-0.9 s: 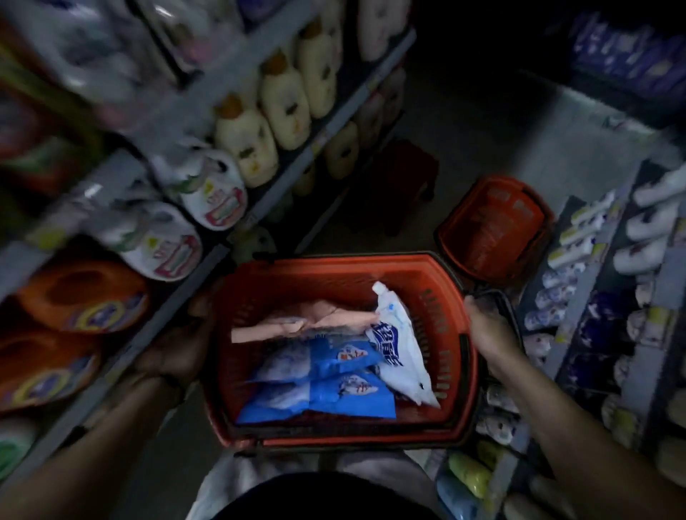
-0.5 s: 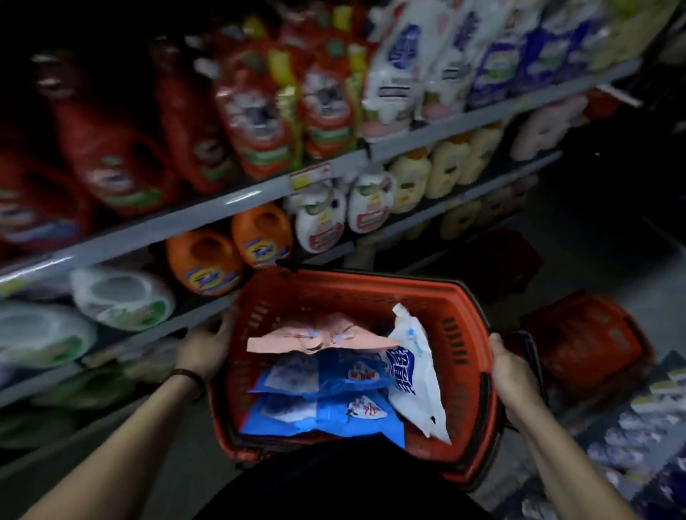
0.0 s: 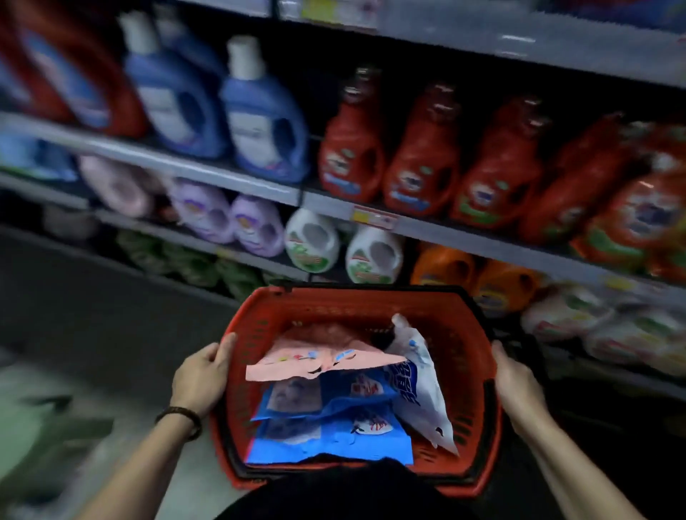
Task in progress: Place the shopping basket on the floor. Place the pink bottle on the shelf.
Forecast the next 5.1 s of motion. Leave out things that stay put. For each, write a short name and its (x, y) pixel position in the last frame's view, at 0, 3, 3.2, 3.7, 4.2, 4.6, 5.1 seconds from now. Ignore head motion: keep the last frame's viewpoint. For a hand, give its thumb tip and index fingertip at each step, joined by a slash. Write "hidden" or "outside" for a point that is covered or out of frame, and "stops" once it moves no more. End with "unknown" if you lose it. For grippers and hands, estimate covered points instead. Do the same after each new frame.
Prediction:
red shopping basket with bags: (356, 386) outside outside outside outside outside hidden
left hand: (232, 333)/(227, 365) outside unknown

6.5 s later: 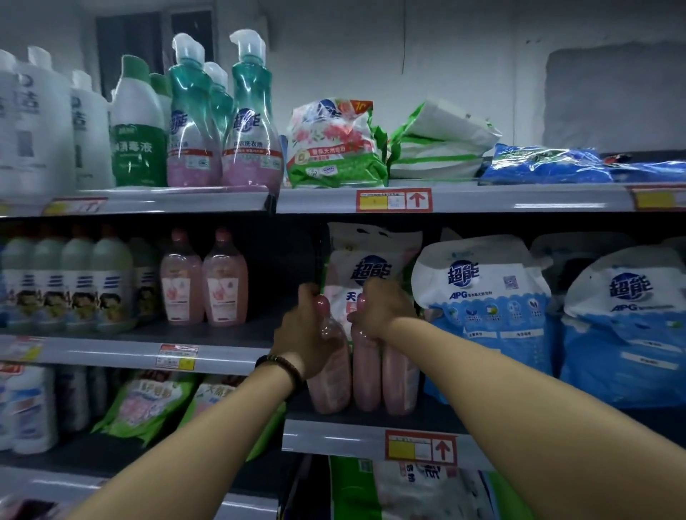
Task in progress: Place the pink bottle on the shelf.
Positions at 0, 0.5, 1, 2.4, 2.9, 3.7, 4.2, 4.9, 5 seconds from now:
pink bottle: (328, 362) (280, 292) (183, 280) (169, 288) stops
pink bottle: (366, 359) (347, 321) (247, 283) (230, 286) (217, 286) stops
pink bottle: (400, 367) (400, 367) (400, 367) (400, 367) (400, 367) (403, 348) (388, 340) (287, 283) (276, 283)
left hand: (339, 338)/(321, 297) (286, 278)/(266, 232) (180, 271)/(171, 219) (159, 288)/(158, 256) (158, 283)/(147, 252) (412, 391)/(389, 360) (392, 357)/(379, 334) (271, 348)/(255, 328) (270, 349)/(255, 327)
right hand: (352, 318)/(368, 307) (350, 271)/(339, 258) (263, 247)/(256, 227) (233, 313)/(246, 283) (217, 313)/(237, 288) (412, 357)/(418, 351) (393, 353)/(395, 336) (284, 300)/(300, 285) (272, 302)/(288, 287)

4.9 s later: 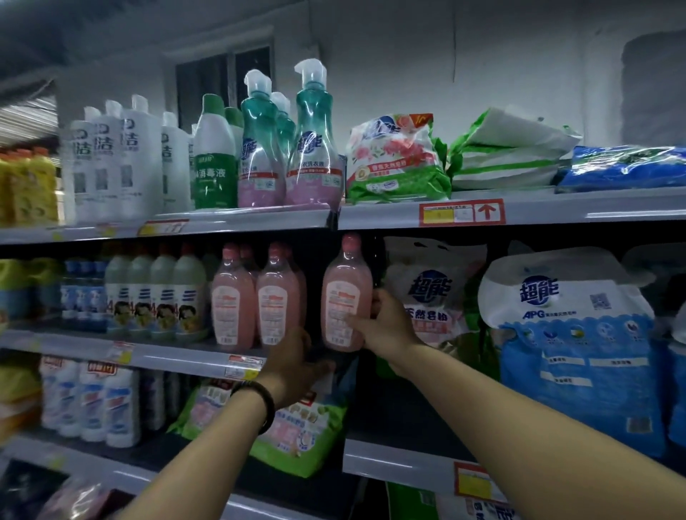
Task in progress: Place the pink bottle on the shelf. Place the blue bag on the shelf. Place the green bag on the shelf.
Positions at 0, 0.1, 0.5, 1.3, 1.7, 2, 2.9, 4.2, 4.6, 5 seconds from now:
pink bottle: (346, 298) (335, 299) (317, 302) stops
large blue and white detergent pouch: (573, 348) (573, 348) (573, 348) (573, 348) (553, 343) (553, 345) outside outside stops
left hand: (331, 365)/(315, 343) (330, 364)/(315, 342) (330, 363)/(313, 353) (548, 433)/(504, 401) (576, 414)/(550, 358) (587, 421)/(537, 353) outside outside outside outside
right hand: (344, 315)/(359, 300) (332, 317)/(347, 302) (319, 327)/(331, 308) (577, 387)/(590, 363) (645, 409)/(658, 362) (627, 422)/(633, 362) outside outside outside outside

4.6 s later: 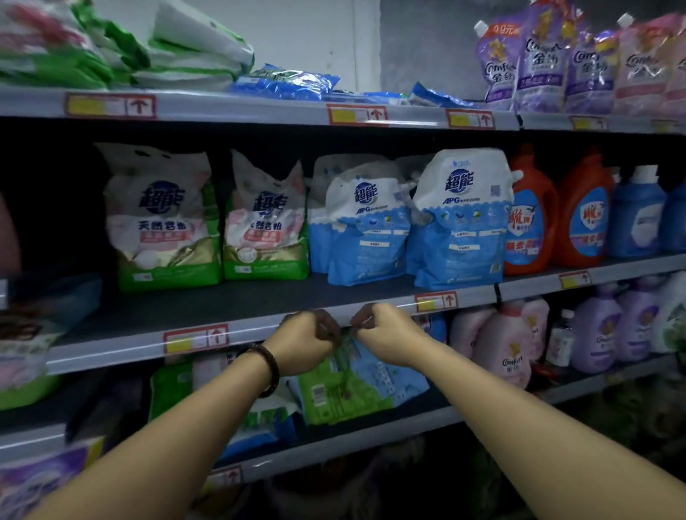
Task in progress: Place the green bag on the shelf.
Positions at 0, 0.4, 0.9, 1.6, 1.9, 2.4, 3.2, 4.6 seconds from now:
green and light blue detergent bag: (359, 381) (359, 381) (356, 376) (333, 432) (263, 479) (93, 517) outside outside
left hand: (339, 341)/(337, 340) (334, 418)/(328, 396) (338, 420)/(335, 398) (293, 423)/(261, 417) (224, 494)/(225, 481) outside outside outside
right hand: (358, 331)/(355, 328) (360, 394)/(364, 400) (341, 383)/(346, 395) (345, 401)/(333, 405) (259, 452)/(259, 454) (86, 516)/(107, 485) outside outside

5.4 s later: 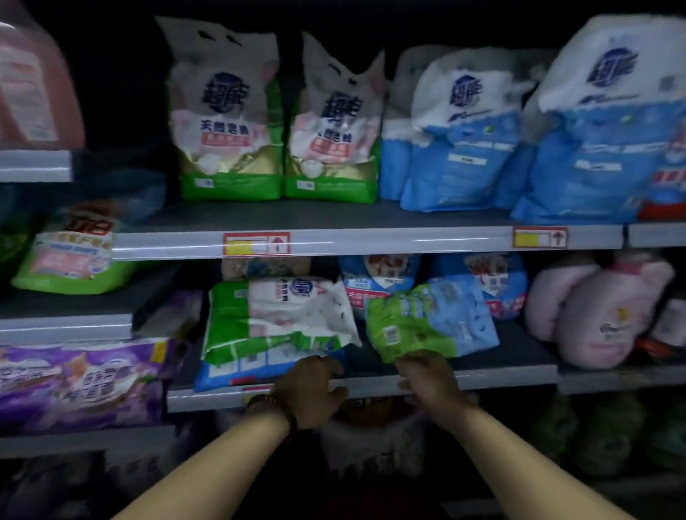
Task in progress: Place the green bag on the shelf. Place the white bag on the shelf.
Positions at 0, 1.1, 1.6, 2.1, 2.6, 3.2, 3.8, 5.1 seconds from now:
green and light blue detergent bag: (431, 319) (430, 306) (432, 329) (363, 377) (160, 412) outside (47, 251) (43, 256)
left hand: (346, 387)/(341, 374) (414, 362)/(416, 328) (394, 325)/(377, 316) (346, 367)/(329, 349) (137, 403)/(134, 382) outside (38, 278)/(34, 254) (264, 352)/(270, 320)
right hand: (390, 361)/(397, 375) (426, 314)/(437, 314) (442, 326)/(448, 314) (385, 355)/(400, 337) (204, 389)/(212, 386) (60, 311)/(65, 296) (82, 241)/(113, 222) (288, 383)/(294, 352)

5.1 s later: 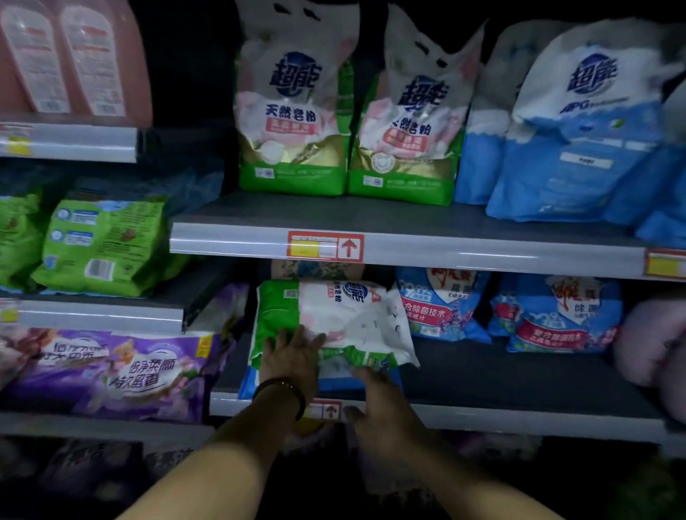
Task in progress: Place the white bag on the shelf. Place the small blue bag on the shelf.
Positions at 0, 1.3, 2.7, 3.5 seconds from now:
white and green soap powder bag: (332, 322) (416, 287) (351, 213) (348, 210)
left hand: (316, 362)/(324, 327) (374, 336)/(393, 301) (327, 267)/(341, 245) (328, 382)/(325, 348)
right hand: (344, 405)/(351, 368) (473, 300)/(487, 255) (426, 231)/(452, 231) (358, 404)/(356, 410)

